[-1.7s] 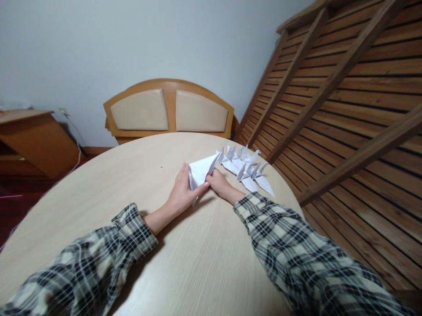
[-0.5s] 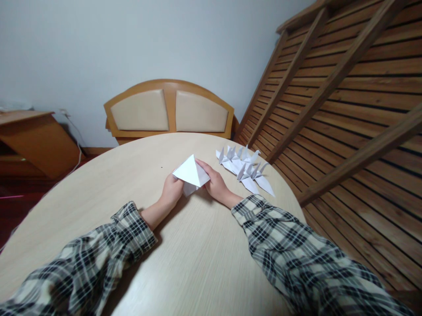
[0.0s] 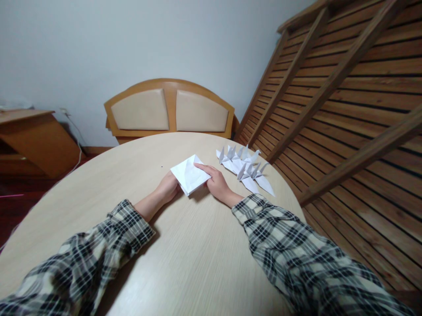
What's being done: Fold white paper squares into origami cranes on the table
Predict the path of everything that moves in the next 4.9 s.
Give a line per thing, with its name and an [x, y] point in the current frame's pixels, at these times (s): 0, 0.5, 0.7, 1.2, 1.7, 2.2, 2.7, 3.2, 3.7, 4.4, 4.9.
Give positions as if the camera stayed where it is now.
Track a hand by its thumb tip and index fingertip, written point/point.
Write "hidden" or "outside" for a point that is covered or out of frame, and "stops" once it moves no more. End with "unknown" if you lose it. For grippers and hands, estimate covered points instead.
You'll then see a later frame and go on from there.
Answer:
partly folded white origami paper: [191, 175] [194, 173] [196, 174] [193, 177] [189, 179] [187, 186] [184, 184] [187, 167] [187, 167] [183, 165] [186, 167]
left hand: [191, 170]/[195, 166] [186, 171]/[193, 169] [185, 173]/[191, 171] [186, 170]/[186, 175] [182, 167]/[182, 172] [182, 167]/[182, 173] [178, 164]/[179, 168] [167, 154]/[174, 162] [189, 171]/[190, 171] [183, 168]/[185, 169] [187, 171]/[188, 168]
right hand: [207, 178]/[193, 165] [210, 177]/[197, 167] [211, 177]/[198, 169] [209, 178]/[195, 173] [208, 181]/[193, 175] [205, 184]/[187, 182] [196, 181]/[188, 183] [204, 166]/[197, 171] [203, 165]/[196, 172] [203, 166]/[203, 170] [203, 175]/[202, 161]

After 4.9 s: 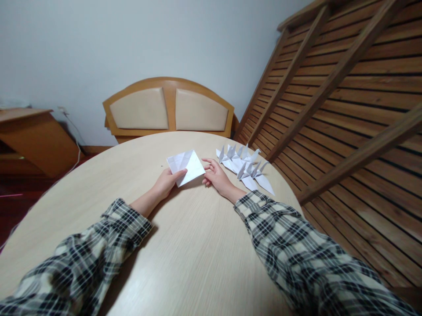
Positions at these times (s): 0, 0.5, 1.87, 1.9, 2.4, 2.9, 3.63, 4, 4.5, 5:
left hand: [187, 171]/[188, 168] [189, 174]/[189, 169] [189, 186]/[194, 173] [189, 186]/[194, 173] [189, 186]/[191, 176] [188, 184]/[192, 179] [195, 181]/[195, 178] stops
right hand: [203, 175]/[201, 160] [201, 178]/[196, 170] [208, 172]/[204, 167] [207, 172]/[204, 167] [204, 171]/[203, 166] [201, 169]/[205, 168] [200, 170]/[207, 164] [200, 171]/[202, 168] [199, 170]/[200, 173] [201, 165]/[202, 174]

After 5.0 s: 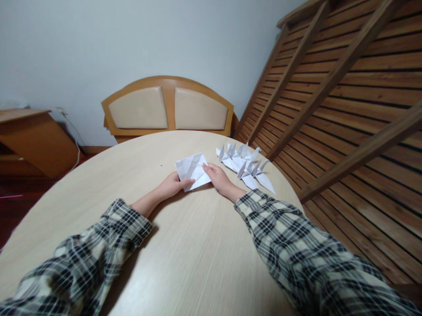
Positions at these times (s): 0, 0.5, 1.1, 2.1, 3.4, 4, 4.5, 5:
partly folded white origami paper: [193, 170] [197, 166] [199, 164] [197, 174] [202, 180] [202, 181] [203, 182] [198, 184]
left hand: [195, 181]/[194, 179] [196, 181]/[196, 182] [196, 181]/[196, 182] [189, 171]/[190, 164] [191, 185]/[194, 179] [193, 189]/[195, 184] [193, 187]/[194, 188] [196, 182]/[192, 175]
right hand: [201, 165]/[202, 173] [206, 159]/[206, 168] [203, 161]/[204, 166] [199, 169]/[198, 170] [201, 175]/[198, 174] [201, 177]/[200, 177] [201, 178]/[199, 178] [199, 179]/[197, 180]

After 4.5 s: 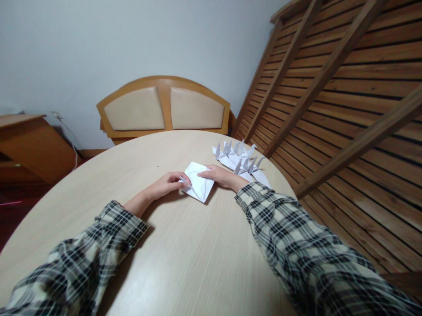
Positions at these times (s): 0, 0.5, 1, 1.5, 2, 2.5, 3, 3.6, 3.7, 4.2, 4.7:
partly folded white origami paper: [198, 181] [194, 183] [191, 183] [191, 184] [193, 183] [193, 177] [193, 172] [195, 170] [195, 170] [192, 172] [190, 171]
left hand: [189, 186]/[189, 187] [191, 181]/[187, 174] [191, 180]/[187, 166] [191, 180]/[188, 166] [189, 174]/[188, 164] [190, 178]/[184, 159] [191, 176]/[186, 186] [193, 187]/[192, 183] [193, 187]/[193, 182] [189, 175]/[186, 181] [185, 171]/[185, 177]
right hand: [197, 176]/[195, 177] [194, 178]/[194, 179] [193, 180]/[190, 180] [190, 178]/[190, 179] [191, 176]/[191, 175] [193, 170]/[193, 171] [195, 166]/[196, 168] [197, 164]/[197, 165] [197, 164]/[198, 165] [199, 160]/[198, 168] [199, 166]/[199, 171]

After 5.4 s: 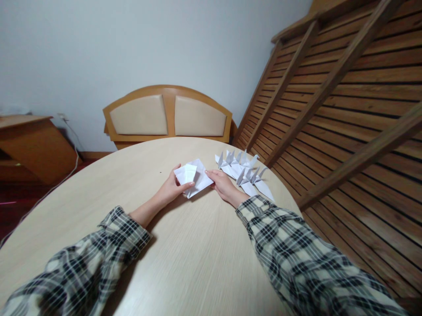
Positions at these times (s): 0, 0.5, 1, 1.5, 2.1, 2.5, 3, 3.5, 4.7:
partly folded white origami paper: [193, 177] [192, 182] [197, 182] [199, 181] [200, 181] [200, 181] [197, 183] [194, 186] [191, 187]
left hand: [194, 183]/[184, 164] [192, 181]/[181, 160] [190, 180]/[192, 170] [192, 185]/[193, 172] [191, 183]/[193, 173] [193, 186]/[193, 173] [187, 190]/[190, 179] [185, 187]/[191, 179] [185, 179]/[188, 178]
right hand: [204, 172]/[203, 176] [202, 175]/[203, 180] [204, 173]/[205, 177] [205, 172]/[208, 175] [205, 172]/[207, 175] [206, 173]/[207, 174] [203, 175]/[203, 176] [201, 178]/[198, 171] [200, 182]/[196, 180]

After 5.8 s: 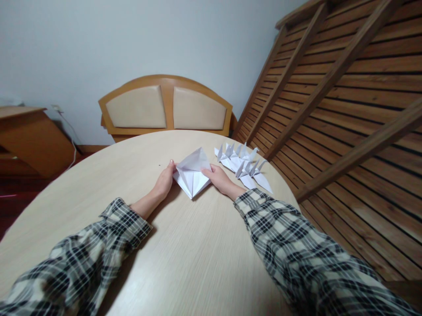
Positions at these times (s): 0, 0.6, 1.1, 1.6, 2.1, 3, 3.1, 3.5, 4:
partly folded white origami paper: [193, 174] [194, 175] [194, 176] [193, 177] [193, 177] [192, 179] [193, 180] [193, 183] [193, 191]
left hand: [174, 161]/[183, 172] [187, 169]/[189, 170] [189, 171]/[188, 174] [189, 172]/[187, 176] [188, 172]/[186, 176] [189, 173]/[187, 177] [190, 174]/[187, 178] [191, 174]/[188, 178] [195, 182]/[189, 185]
right hand: [201, 170]/[200, 171] [201, 168]/[199, 171] [200, 166]/[199, 171] [199, 167]/[198, 173] [206, 158]/[199, 172] [199, 166]/[197, 172] [198, 167]/[198, 173] [197, 169]/[201, 175] [202, 169]/[202, 171]

